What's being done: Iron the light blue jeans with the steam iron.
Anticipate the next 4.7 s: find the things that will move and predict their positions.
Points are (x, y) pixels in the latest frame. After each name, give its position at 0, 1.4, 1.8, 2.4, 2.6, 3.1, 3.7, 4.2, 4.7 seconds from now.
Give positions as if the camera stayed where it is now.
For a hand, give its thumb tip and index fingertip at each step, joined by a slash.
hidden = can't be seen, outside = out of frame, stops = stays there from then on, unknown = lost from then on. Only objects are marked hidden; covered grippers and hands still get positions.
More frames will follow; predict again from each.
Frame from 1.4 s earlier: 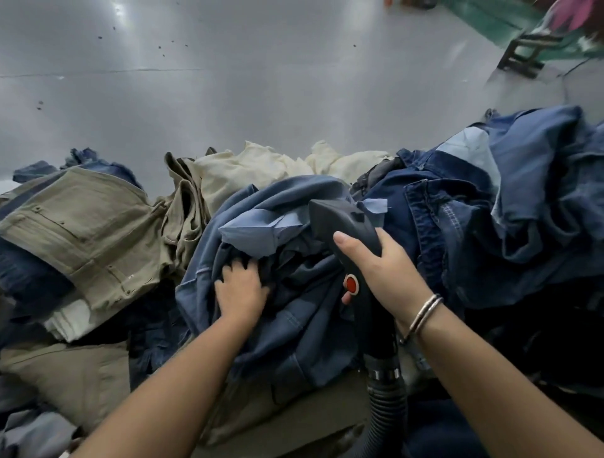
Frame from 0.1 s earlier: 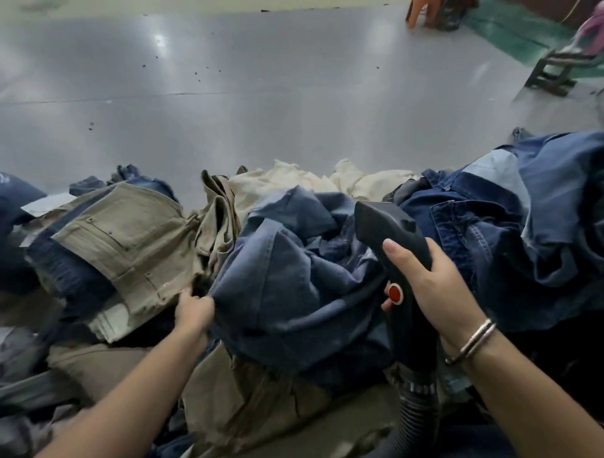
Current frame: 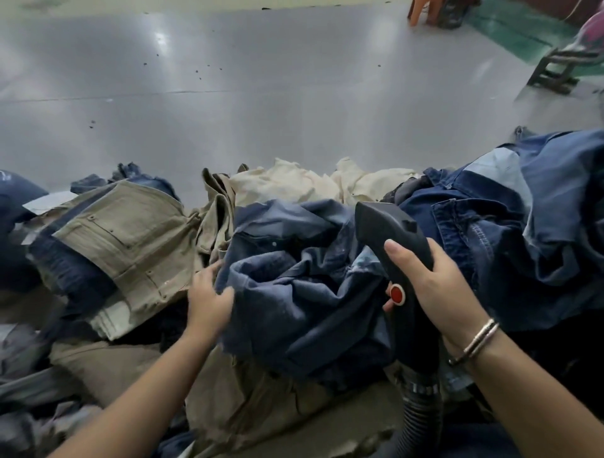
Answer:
black handheld steam iron with hose: (401, 257) (381, 265) (331, 317) (313, 285) (323, 238) (393, 269) (376, 294) (376, 287) (394, 266)
light blue jeans: (300, 288) (298, 284) (297, 263) (283, 276) (283, 275) (305, 278) (296, 292) (292, 305) (297, 303)
left hand: (224, 292)/(222, 270) (264, 290)/(264, 289) (293, 313)/(297, 313) (286, 358)/(289, 345) (287, 352)/(290, 343) (306, 263)/(271, 253) (245, 276)/(222, 256) (311, 317)/(282, 307) (320, 296)/(297, 309)
right hand: (384, 240)/(386, 247) (363, 255)/(367, 257) (311, 314)/(321, 318) (287, 269)/(304, 279) (302, 220)/(313, 232) (375, 252)/(379, 262) (356, 284)/(362, 284) (357, 277)/(366, 279) (379, 255)/(386, 254)

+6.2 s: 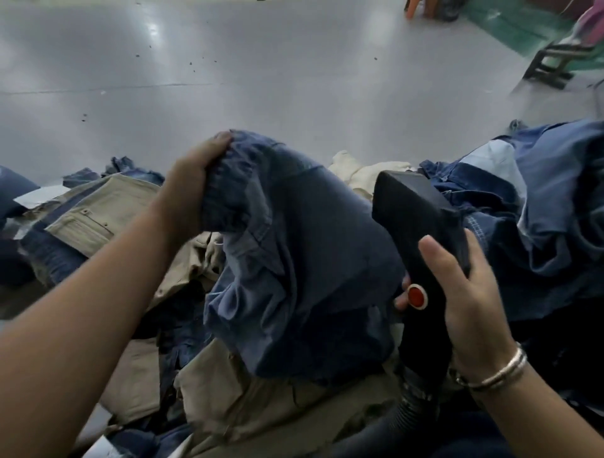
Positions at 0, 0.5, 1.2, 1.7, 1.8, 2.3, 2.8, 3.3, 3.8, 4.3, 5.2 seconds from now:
black handheld steam iron with hose: (425, 246) (445, 249) (431, 256) (383, 271) (375, 269) (400, 258) (380, 271) (415, 263) (387, 271) (378, 274) (392, 263)
light blue jeans: (297, 264) (303, 300) (293, 295) (284, 298) (280, 299) (277, 301) (283, 304) (289, 297) (284, 298) (282, 294) (280, 299)
left hand: (246, 141)/(262, 161) (325, 262)/(323, 224) (313, 302)/(311, 292) (266, 330)/(253, 325) (269, 331)/(254, 333) (157, 235)/(162, 226) (260, 307)/(252, 304) (239, 258)/(247, 278) (220, 243)/(237, 234) (221, 285)/(206, 279) (275, 313)/(289, 316)
right hand: (415, 234)/(418, 238) (438, 243)/(426, 240) (418, 242)/(418, 249) (370, 266)/(372, 260) (362, 265)/(366, 260) (392, 255)/(394, 249) (368, 269)/(371, 262) (409, 263)/(404, 254) (376, 273)/(378, 263) (367, 278)/(369, 266) (390, 267)/(388, 255)

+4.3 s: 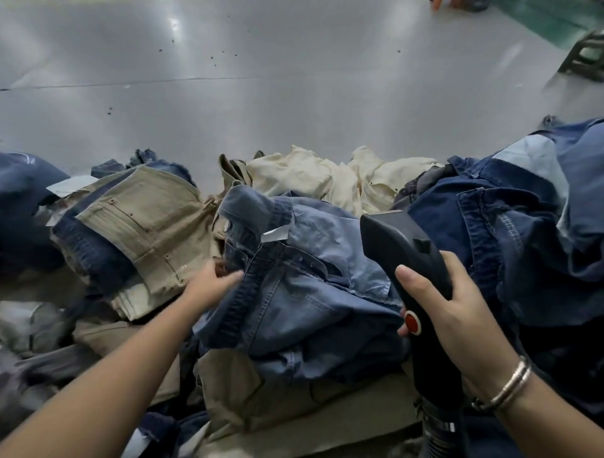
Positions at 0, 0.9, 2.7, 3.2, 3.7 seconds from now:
black handheld steam iron with hose: (413, 271) (430, 260) (344, 276) hidden hidden
light blue jeans: (302, 288) (303, 293) (283, 300) hidden hidden
left hand: (243, 277)/(228, 271) (298, 307)/(311, 311) (296, 337)/(296, 313) unknown
right hand: (403, 274)/(402, 262) (430, 264)/(424, 252) (333, 296)/(338, 266) unknown

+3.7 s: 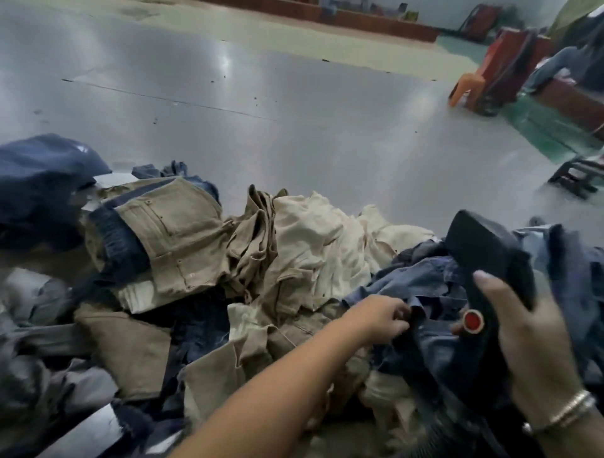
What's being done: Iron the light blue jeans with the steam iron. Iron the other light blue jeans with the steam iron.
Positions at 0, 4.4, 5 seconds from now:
black handheld steam iron with hose: hidden outside (382, 255)
light blue jeans: hidden outside (497, 230)
light blue jeans: hidden (314, 245) (287, 238)

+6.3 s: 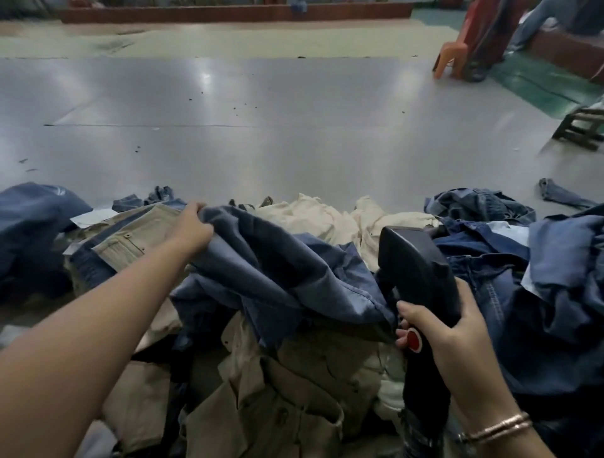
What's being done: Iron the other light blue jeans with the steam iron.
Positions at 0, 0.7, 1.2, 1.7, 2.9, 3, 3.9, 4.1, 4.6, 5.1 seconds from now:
black handheld steam iron with hose: (423, 288) (431, 300) (445, 300) (543, 295) (399, 325) (396, 319) (330, 342) (320, 328) (334, 323) (343, 296)
light blue jeans: (278, 279) (295, 291) (294, 318) (324, 197) (311, 287) (310, 286) (269, 314) (261, 311) (260, 327) (266, 336)
left hand: (207, 226)/(206, 215) (328, 292)/(333, 254) (278, 279)/(295, 269) (221, 81)/(231, 90) (310, 292)/(301, 281) (312, 293)/(307, 300) (284, 354)/(304, 321) (276, 352)/(297, 321) (269, 342)/(285, 302) (282, 367)/(305, 324)
right hand: (392, 303)/(411, 284) (406, 308)/(421, 291) (420, 304)/(435, 291) (508, 301)/(530, 283) (380, 336)/(390, 319) (379, 331)/(389, 317) (319, 369)/(326, 352) (308, 353)/(316, 334) (323, 347)/(324, 321) (328, 308)/(333, 294)

